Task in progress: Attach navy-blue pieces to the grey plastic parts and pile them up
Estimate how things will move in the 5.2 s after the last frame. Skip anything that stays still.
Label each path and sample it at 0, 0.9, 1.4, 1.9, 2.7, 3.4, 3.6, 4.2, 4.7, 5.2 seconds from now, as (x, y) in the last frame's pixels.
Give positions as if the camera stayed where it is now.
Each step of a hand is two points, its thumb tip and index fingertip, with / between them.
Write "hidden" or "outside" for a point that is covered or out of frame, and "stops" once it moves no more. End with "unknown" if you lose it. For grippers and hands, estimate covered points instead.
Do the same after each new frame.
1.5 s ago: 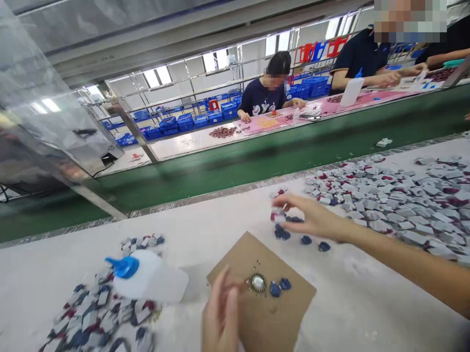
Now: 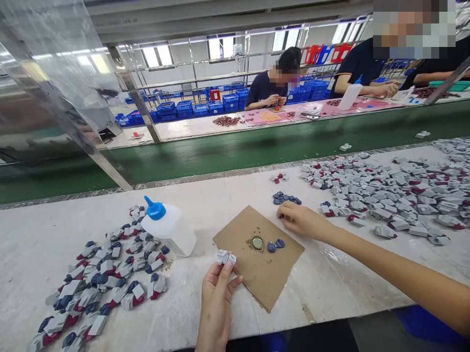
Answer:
grey plastic part: (225, 258) (227, 258) (227, 264) (236, 271) (243, 277) hidden hidden (164, 294) stops
navy-blue piece: hidden (286, 214) (258, 240) (252, 257) (251, 272) (185, 281) (173, 283) stops
grey plastic part: (345, 147) (345, 147) (345, 147) (345, 147) (345, 147) (286, 154) (281, 154) (254, 240) (245, 262) (254, 266)
left hand: (231, 261)/(229, 254) (229, 263)/(227, 256) (236, 266)/(232, 257) (248, 274)/(240, 265) (253, 284)/(250, 272) unknown
right hand: (286, 218)/(280, 220) (287, 219)/(283, 219) (264, 240)/(255, 240) (258, 256)/(246, 252) (257, 274)/(250, 280) (285, 159)/(288, 150) (278, 154)/(278, 153) (281, 247)/(270, 229) (286, 244)/(280, 243) (282, 242)/(281, 244)

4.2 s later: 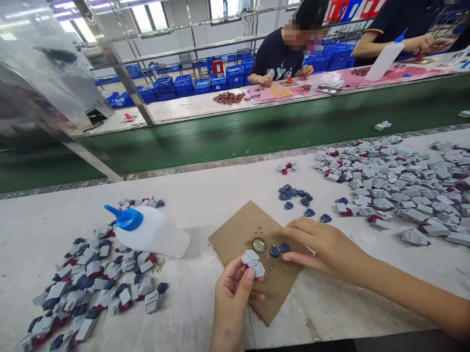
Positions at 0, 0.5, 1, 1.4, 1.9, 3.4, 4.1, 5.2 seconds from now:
grey plastic part: (253, 263) (238, 298) (253, 290) (259, 289) (251, 286) (246, 289) (236, 289) (251, 327)
navy-blue piece: hidden hidden hidden (305, 201) (264, 223) (261, 274) (258, 273) (261, 308)
left hand: (257, 266)/(254, 255) (248, 289)/(243, 281) (263, 286)/(258, 281) (268, 289)/(261, 283) (261, 288)/(254, 285) (255, 291)/(248, 285) (244, 295)/(240, 285) (249, 317)/(240, 317)
right hand: (286, 257)/(273, 234) (292, 250)/(284, 248) (286, 248)/(285, 249) (295, 209)/(290, 200) (271, 229)/(256, 224) (262, 283)/(254, 282) (257, 291)/(249, 280) (276, 319)/(260, 320)

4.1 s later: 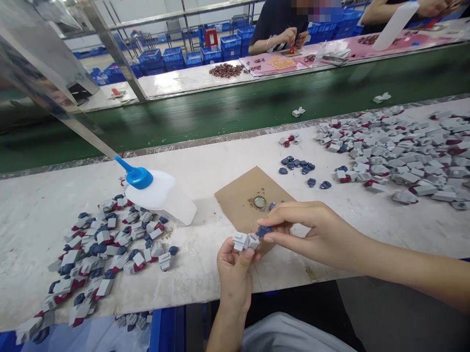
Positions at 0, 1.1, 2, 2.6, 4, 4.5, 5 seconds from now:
grey plastic part: (245, 242) (259, 274) (258, 265) (262, 251) (197, 232) stops
navy-blue piece: (263, 232) (266, 259) (267, 255) hidden (192, 225) stops
grey plastic part: (298, 111) (298, 111) (298, 111) (298, 111) (211, 124) (208, 154) (286, 221)
left hand: (253, 245)/(248, 239) (257, 265)/(250, 263) (262, 261)/(260, 253) (266, 254)/(265, 244) (198, 248)/(193, 237) unknown
right hand: (268, 237)/(259, 230) (285, 258)/(271, 259) (277, 255)/(271, 256) (258, 200)/(250, 240) (211, 130)/(213, 123) (211, 164)/(207, 151) (325, 181)/(321, 172)

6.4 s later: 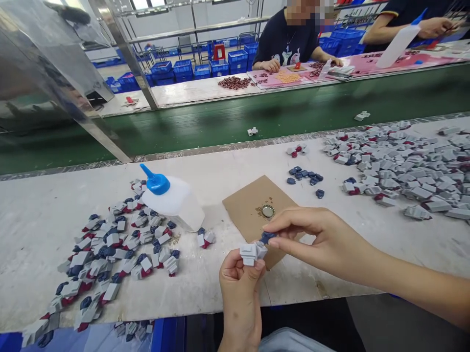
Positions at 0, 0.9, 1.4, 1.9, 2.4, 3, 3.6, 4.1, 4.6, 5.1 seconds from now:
grey plastic part: (252, 253) (239, 234) hidden hidden hidden (181, 245) (181, 245) (181, 245) (181, 245) hidden
navy-blue piece: (268, 237) (247, 234) (200, 244) (182, 237) (182, 237) (182, 237) (182, 237) (182, 237) (182, 237) hidden
grey plastic part: (253, 131) (253, 131) (253, 131) (214, 132) (248, 179) (277, 211) (252, 228) (250, 229) (259, 235) hidden
navy-blue piece: (319, 194) (319, 194) (319, 194) (319, 194) (319, 194) (323, 190) (275, 206) (266, 226) (267, 232) (219, 242)
left hand: (263, 255)/(253, 249) (240, 242)/(235, 220) (195, 259)/(202, 240) (184, 239)/(180, 231) (231, 213)/(234, 208) (273, 219)/(266, 212) (261, 234)/(252, 236) (262, 235)/(249, 238) (270, 242)/(257, 242) (218, 242)/(213, 226)
right hand: (272, 240)/(262, 236) (271, 226)/(255, 214) (313, 209)/(296, 195) (212, 133)/(211, 127) (248, 195)/(241, 187) (322, 191)/(319, 195) (277, 206)/(270, 208) (271, 227)/(266, 224) (269, 235)/(267, 239) (248, 145)/(247, 148)

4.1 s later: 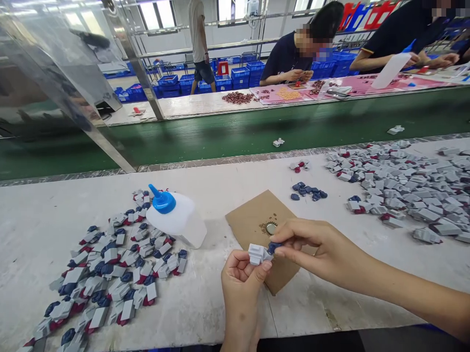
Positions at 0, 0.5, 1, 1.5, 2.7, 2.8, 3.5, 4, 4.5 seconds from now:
grey plastic part: (258, 254) (268, 261) hidden hidden (210, 256) stops
navy-blue piece: (273, 247) (275, 255) (223, 261) hidden (213, 266) stops
grey plastic part: (278, 142) (278, 142) (278, 142) (245, 146) (276, 266) (273, 267) (254, 266) (263, 275) (263, 274)
navy-blue piece: hidden hidden hidden hidden (313, 216) (312, 218) (271, 230) (277, 252) (272, 258)
left hand: (269, 258)/(255, 260) (278, 266)/(264, 266) (221, 261)/(217, 244) (223, 245)/(214, 233) (273, 267)/(258, 255) (270, 267)/(256, 257) (261, 266)/(253, 262) (273, 273)/(260, 267) (276, 274)/(262, 269)
right hand: (279, 251)/(273, 246) (278, 259)/(275, 263) (254, 161)/(252, 163) (245, 161)/(238, 151) (320, 216)/(306, 211) (316, 215)/(306, 213) (277, 227)/(275, 231) (281, 253)/(272, 248) (279, 260)/(269, 259)

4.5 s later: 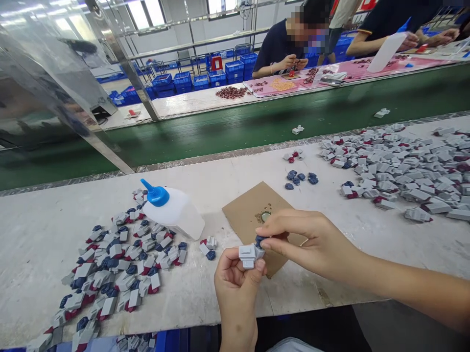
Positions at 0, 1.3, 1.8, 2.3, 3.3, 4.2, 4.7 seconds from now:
grey plastic part: (250, 254) hidden hidden hidden (178, 273) stops
navy-blue piece: (261, 242) hidden hidden hidden (187, 275) stops
grey plastic part: (297, 129) (268, 130) (278, 128) (364, 207) (250, 246) (245, 252) (257, 250)
navy-blue piece: hidden hidden hidden hidden (270, 215) (258, 243) (268, 241)
right hand: (266, 242)/(257, 242) (263, 132)/(265, 130) (268, 136)/(263, 130) (307, 223)/(291, 196) (282, 214)/(268, 214) (265, 242)/(260, 248) (251, 201)/(238, 211)

